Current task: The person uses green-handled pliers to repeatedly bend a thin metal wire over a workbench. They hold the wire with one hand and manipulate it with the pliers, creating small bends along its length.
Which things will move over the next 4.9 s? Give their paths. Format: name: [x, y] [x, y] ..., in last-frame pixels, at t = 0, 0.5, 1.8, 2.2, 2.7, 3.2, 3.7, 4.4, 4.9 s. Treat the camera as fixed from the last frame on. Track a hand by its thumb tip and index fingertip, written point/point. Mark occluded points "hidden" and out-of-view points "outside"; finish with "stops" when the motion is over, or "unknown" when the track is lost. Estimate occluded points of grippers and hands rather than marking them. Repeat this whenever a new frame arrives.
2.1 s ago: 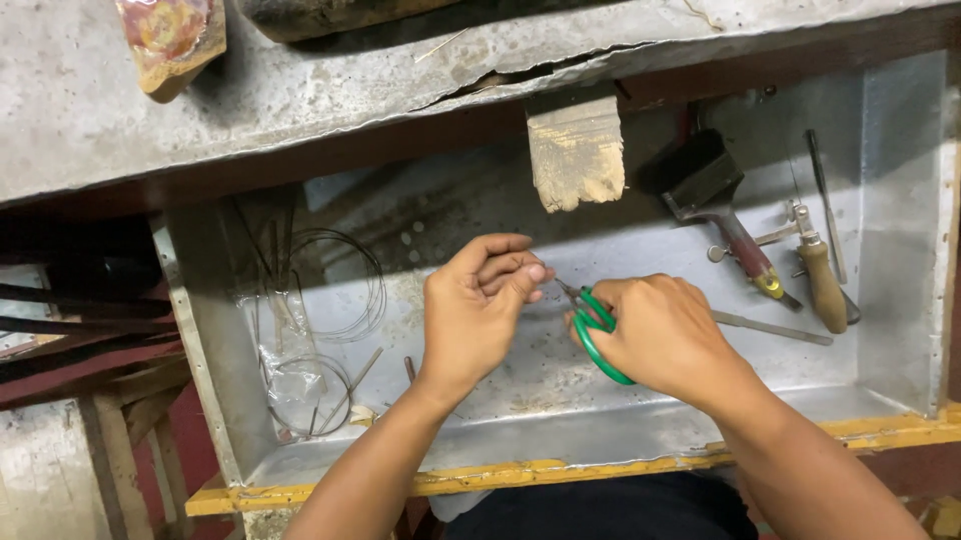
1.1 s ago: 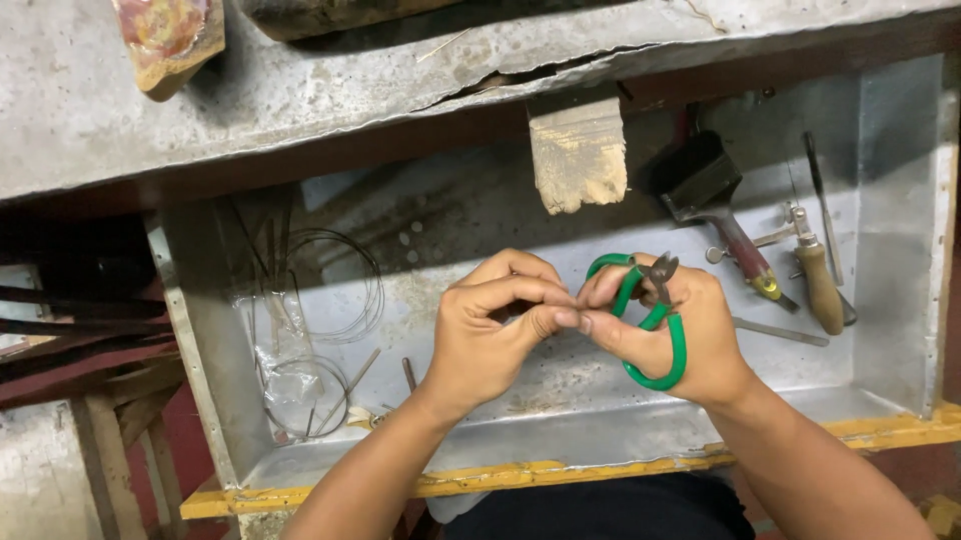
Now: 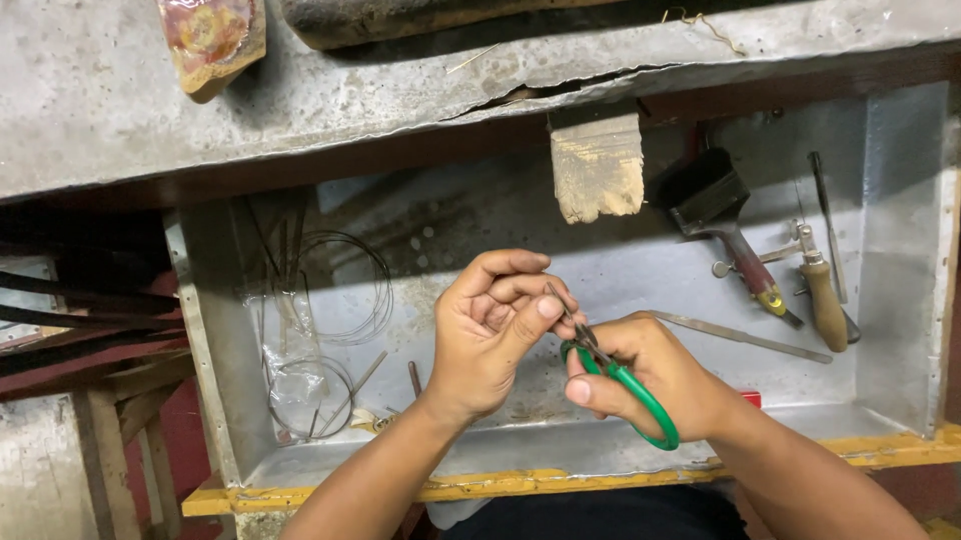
left hand: [553, 298]/[543, 259] [557, 307]/[544, 263] [571, 314]/[560, 269] [572, 321]/[565, 270] [576, 324]/[567, 278] [571, 312]/[565, 273] [565, 307]/[558, 261] [563, 300]/[552, 258] [568, 308]/[556, 266]
right hand: [562, 388]/[591, 402] [560, 385]/[595, 406] [572, 369]/[615, 394] [578, 379]/[618, 402] [570, 386]/[610, 404] [578, 361]/[635, 387] [580, 366]/[618, 391] [572, 363]/[609, 389] [572, 367]/[609, 392]

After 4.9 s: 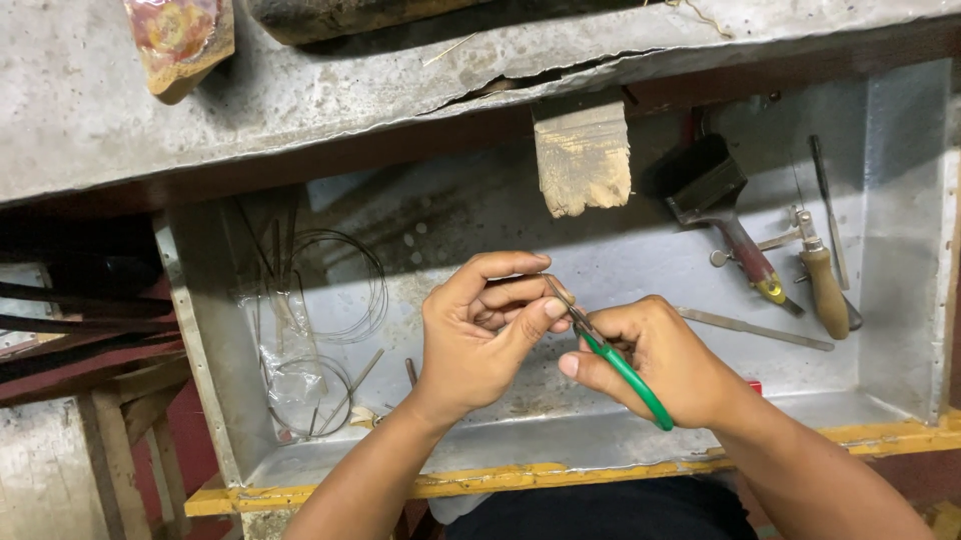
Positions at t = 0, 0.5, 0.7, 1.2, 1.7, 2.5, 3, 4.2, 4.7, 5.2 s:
thin metal wire: [554, 287] [558, 293] [558, 291] [556, 289] [544, 276] [551, 283] [556, 289] [539, 273] [542, 274] [546, 278]
right hand: [566, 361]/[603, 386] [570, 351]/[625, 377] [577, 364]/[623, 390] [584, 358]/[636, 383] [575, 355]/[613, 376] [570, 365]/[606, 385] [570, 359]/[617, 381] [569, 347]/[603, 372] [569, 352]/[604, 376] [568, 358]/[605, 381]

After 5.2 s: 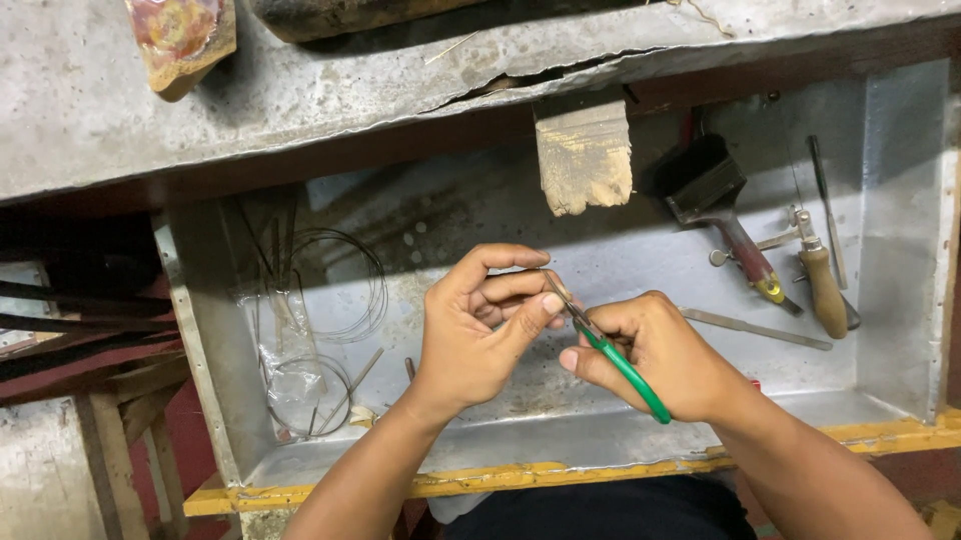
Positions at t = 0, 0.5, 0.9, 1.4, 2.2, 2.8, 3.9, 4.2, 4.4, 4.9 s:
right hand: [569, 358]/[606, 381] [569, 364]/[608, 386] [569, 353]/[615, 377] [581, 352]/[629, 379] [569, 357]/[604, 376] [568, 360]/[607, 382] [572, 370]/[608, 390] [568, 361]/[611, 388] [569, 357]/[618, 384] [576, 359]/[630, 387]

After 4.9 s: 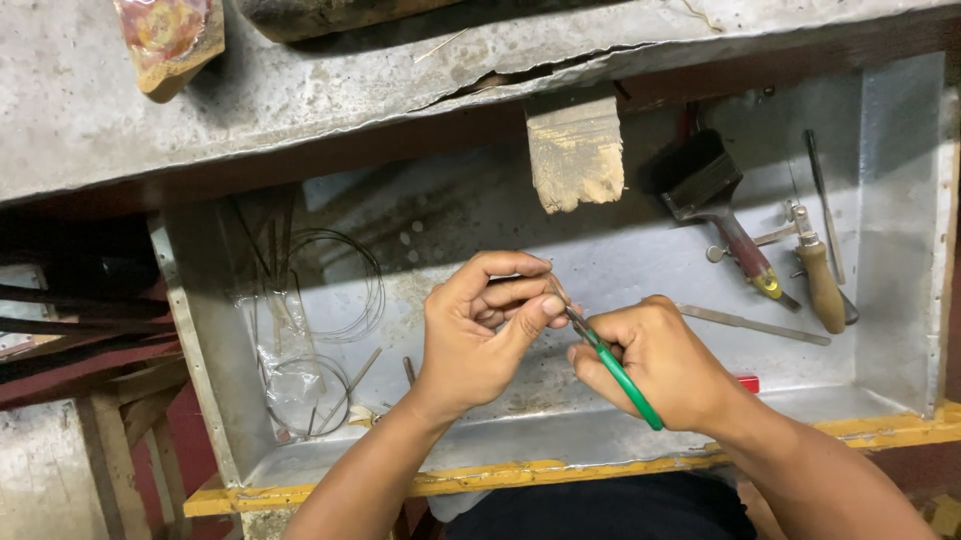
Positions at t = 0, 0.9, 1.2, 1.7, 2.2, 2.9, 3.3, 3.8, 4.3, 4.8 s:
thin metal wire: [553, 280] [540, 270] [542, 273] [548, 276] [547, 275] [540, 268] stops
left hand: [558, 298]/[548, 267] [549, 286]/[540, 253] [549, 288]/[541, 254] [550, 289]/[543, 260] [551, 292]/[546, 261] [546, 284]/[539, 253] [548, 288]/[540, 255] [550, 288]/[547, 259] [540, 283]/[533, 253] [548, 287]/[541, 257]
right hand: [572, 356]/[626, 384] [561, 349]/[598, 374] [563, 353]/[600, 378] [561, 351]/[607, 377] [576, 354]/[623, 378] [566, 348]/[604, 370] [562, 352]/[605, 376] [577, 348]/[627, 372] [574, 346]/[611, 374] [564, 346]/[605, 373]

